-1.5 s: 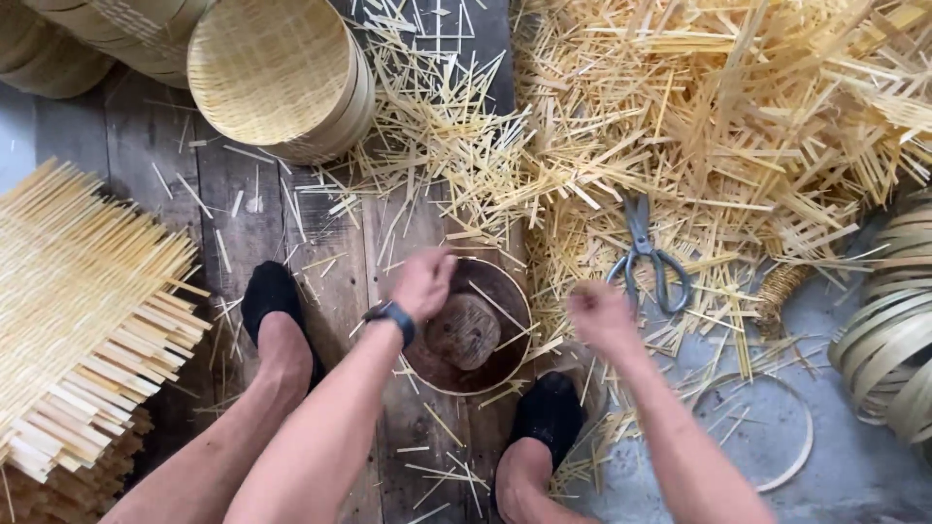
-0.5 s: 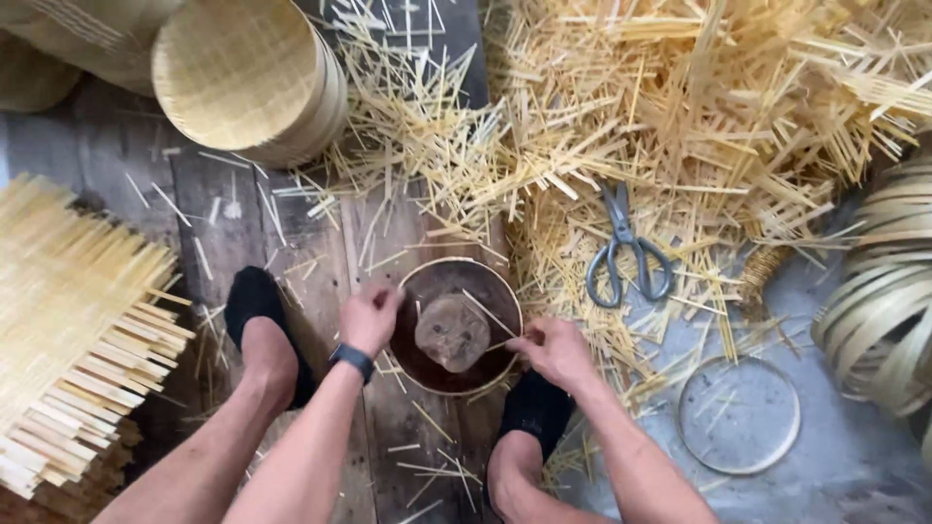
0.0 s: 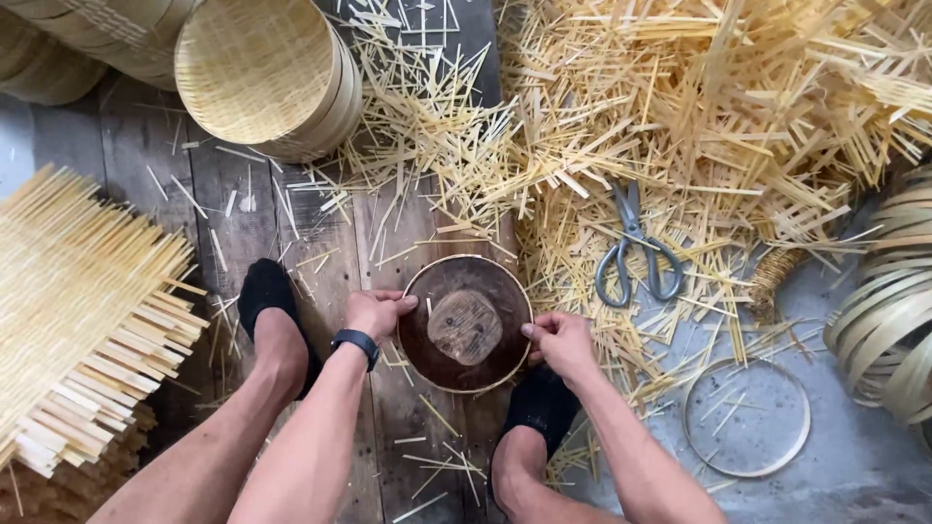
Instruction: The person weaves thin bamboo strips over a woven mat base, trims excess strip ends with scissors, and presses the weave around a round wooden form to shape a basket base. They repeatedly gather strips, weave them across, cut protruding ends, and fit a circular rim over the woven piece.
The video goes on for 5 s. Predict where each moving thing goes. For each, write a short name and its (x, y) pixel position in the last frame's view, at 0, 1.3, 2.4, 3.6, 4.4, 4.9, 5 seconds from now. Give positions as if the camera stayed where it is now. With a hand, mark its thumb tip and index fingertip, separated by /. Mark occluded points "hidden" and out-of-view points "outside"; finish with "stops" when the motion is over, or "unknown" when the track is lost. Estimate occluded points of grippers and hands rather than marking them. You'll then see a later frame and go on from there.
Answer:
round dark wooden form with knob: (465, 325) (491, 306) (587, 324) (474, 317) (467, 295) stops
shallow round woven bamboo tray: (465, 325) (479, 281) (443, 194) (249, 49) stops
woven bamboo mat: (73, 313) (73, 313) (73, 313) (73, 313) (23, 281) outside outside
left hand: (412, 300)/(403, 297) (451, 288)/(453, 270) (402, 263)/(417, 242) (436, 274)/(449, 291) unknown
right hand: (525, 326)/(530, 329) (478, 332)/(510, 289) (622, 342)/(618, 302) (538, 300)/(506, 274) (525, 332)/(513, 347) (540, 333)/(526, 339) (553, 324)/(533, 329)

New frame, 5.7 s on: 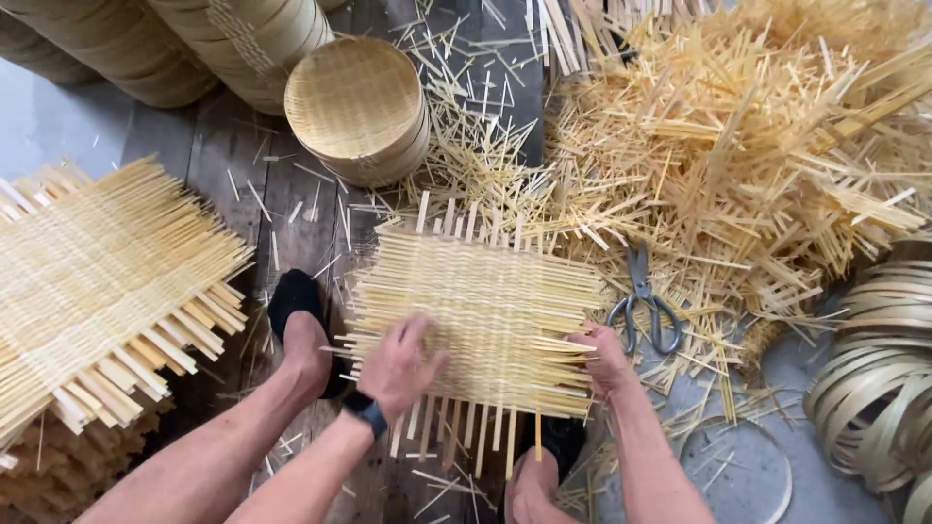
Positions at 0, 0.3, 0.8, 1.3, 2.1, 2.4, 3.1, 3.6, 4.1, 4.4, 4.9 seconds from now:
woven bamboo mat: (473, 320) (477, 314) (459, 308) (459, 312) (471, 311) stops
thin bamboo rim hoop: (732, 473) (732, 473) (732, 473) (732, 473) (765, 428) (563, 325) (494, 341) (470, 306) stops
left hand: (452, 362)/(438, 324) (456, 375)/(474, 313) (458, 372)/(427, 306) (440, 364)/(464, 309) (502, 363)/(503, 313) (476, 230)/(506, 256) (423, 262)/(417, 291) (385, 245)/(400, 265) (403, 300)/(397, 298) stops
right hand: (566, 337)/(559, 330) (578, 331)/(570, 323) (513, 343)/(538, 318) (512, 346)/(536, 322) (724, 453)/(729, 445) (674, 389)/(657, 365) (583, 266)/(575, 298) (565, 267)/(547, 284) (534, 299)/(539, 288) stops

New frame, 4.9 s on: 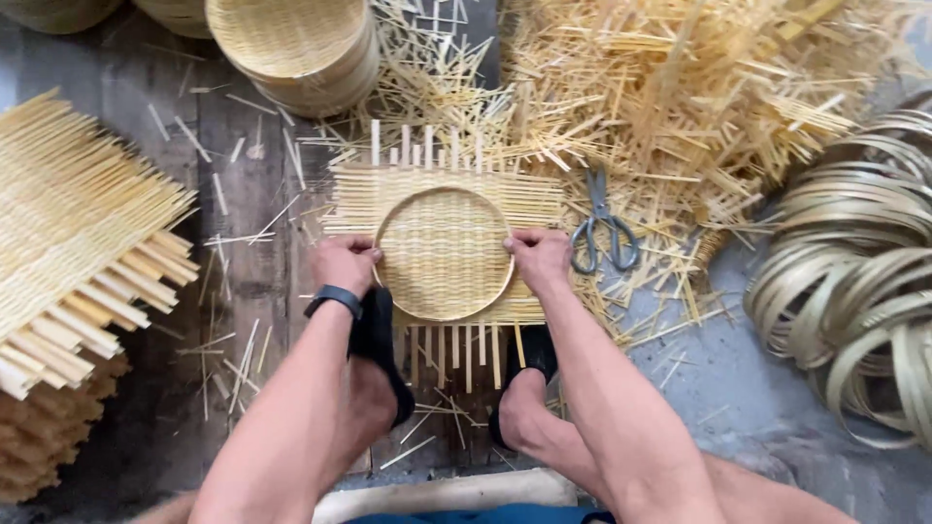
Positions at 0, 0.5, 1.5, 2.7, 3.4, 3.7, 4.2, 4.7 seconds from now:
woven bamboo mat: (444, 247) (444, 247) (461, 230) (479, 243) (456, 259) (455, 261) (455, 260) (445, 265)
thin bamboo rim hoop: (444, 253) (444, 254) (473, 247) (480, 259) (457, 257) (456, 259) (456, 257) (446, 263)
left hand: (377, 253)/(371, 245) (378, 257)/(371, 247) (455, 186)/(457, 171) (455, 205)/(462, 199) (447, 188)/(436, 202) (448, 188)/(438, 202) (395, 212)/(386, 219) (391, 225)/(391, 234)
right hand: (508, 242)/(515, 233) (507, 243)/(515, 237) (422, 322)/(432, 256) (455, 272)/(453, 243) (479, 201)/(476, 198) (485, 200)/(481, 219) (418, 182)/(431, 196) (417, 190)/(433, 200)

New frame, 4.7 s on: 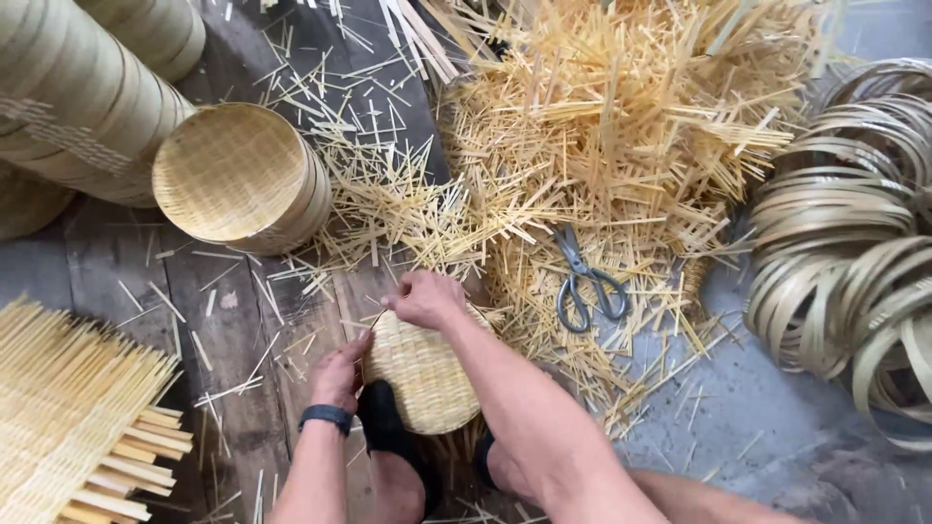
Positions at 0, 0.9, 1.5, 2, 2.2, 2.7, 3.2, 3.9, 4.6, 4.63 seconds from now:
round dark wooden form with knob: hidden hidden (426, 335) (434, 344) (433, 327) (432, 337) (428, 346) (453, 340) (452, 349) (453, 350)
woven bamboo mat: (425, 370) (407, 347) (420, 338) (430, 348) (429, 331) (432, 339) (429, 349) (452, 348) (444, 351) (444, 352)
thin bamboo rim hoop: (425, 370) (407, 347) hidden hidden hidden hidden hidden hidden hidden hidden
gray metal scissors: (582, 278) (582, 278) (580, 274) (578, 289) (577, 293) (562, 317) (569, 344) (516, 311) (514, 319) (514, 322)
left hand: (365, 339)/(368, 345) (383, 304)/(365, 285) (444, 409)/(446, 383) (483, 360)/(425, 309) (479, 369)/(443, 303) (466, 367)/(438, 314) (464, 370)/(410, 313) (464, 375)/(453, 311) (474, 369)/(428, 320) (472, 370)/(430, 320)
right hand: (381, 305)/(400, 307) (512, 289)/(527, 280) (587, 330)/(598, 313) (579, 326)/(597, 298) (584, 342)/(594, 322) (524, 341)/(528, 338) (557, 355)/(577, 351) (531, 336)/(552, 317) (526, 338)/(539, 312) (529, 338)/(537, 311)

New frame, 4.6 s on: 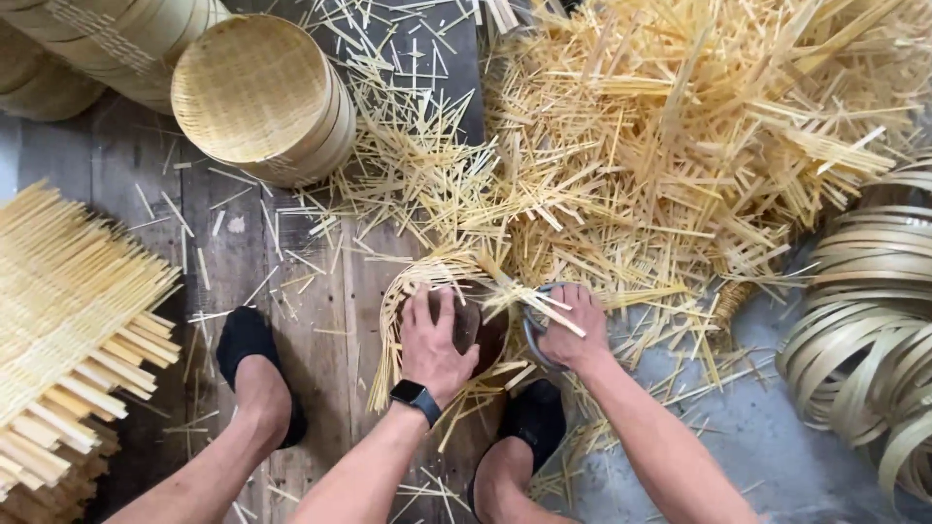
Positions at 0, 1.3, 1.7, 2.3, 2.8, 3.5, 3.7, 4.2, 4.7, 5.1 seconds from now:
round dark wooden form with knob: (459, 323) (444, 323) (443, 324) (438, 330) (445, 334) (438, 330) (440, 334) (435, 330) stops
gray metal scissors: (530, 307) (520, 293) (529, 292) (535, 332) (514, 295) (522, 296) (518, 289) (535, 303) stops
left hand: (475, 347)/(440, 287) (449, 363)/(447, 287) (473, 354)/(431, 289) (469, 358)/(434, 291) (456, 369)/(458, 297) (448, 366)/(435, 294) (446, 369)/(443, 299) (468, 358)/(440, 298) (466, 357)/(423, 289) (464, 355)/(432, 289)
right hand: (545, 325)/(560, 299) (548, 328)/(555, 294) (555, 336)/(563, 298) (543, 338)/(557, 317) (559, 308)/(559, 299) (571, 311)/(565, 298) (556, 307)/(553, 293) (563, 325)/(572, 306) (547, 321)/(555, 297) (560, 325)/(560, 300)

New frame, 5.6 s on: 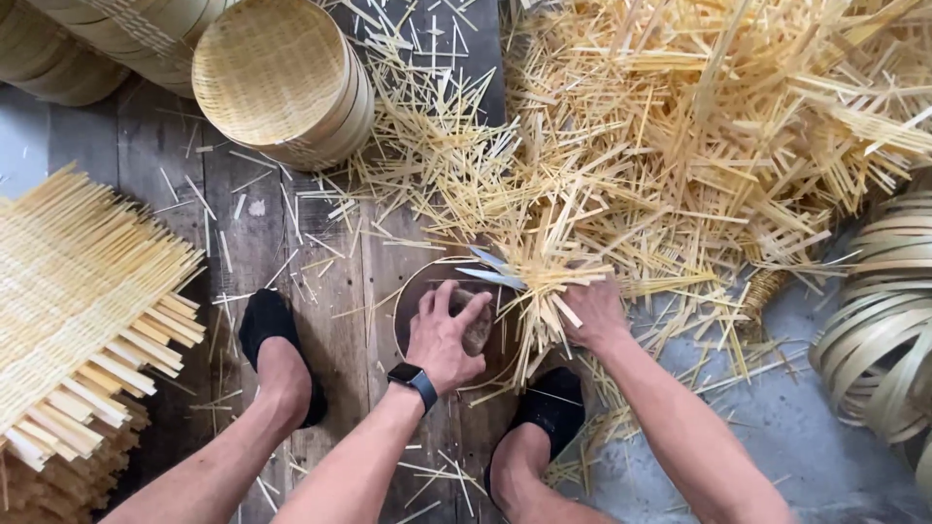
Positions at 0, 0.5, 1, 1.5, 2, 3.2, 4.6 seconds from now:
round dark wooden form with knob: (457, 320) (456, 323) (471, 337) (470, 337) (470, 318) (485, 319) (635, 354)
woven bamboo mat: (457, 320) (456, 323) (471, 337) (470, 337) (470, 322) (462, 297) (444, 251)
thin bamboo rim hoop: hidden (456, 323) (471, 337) (470, 337) (470, 322) (467, 304) (444, 251)
gray metal scissors: (521, 282) (628, 277) stops
left hand: (478, 359)/(482, 291) (445, 281)/(428, 255) (486, 263)/(471, 262) (413, 311)/(406, 307) (415, 337)/(422, 339) (447, 362)/(429, 329) (475, 325)/(479, 294)
right hand: (573, 306)/(575, 285) (616, 306)/(638, 302) (521, 306)/(527, 306) (527, 338)/(527, 341) (526, 346)/(519, 351) (514, 323)/(535, 285) (629, 346)/(670, 334)

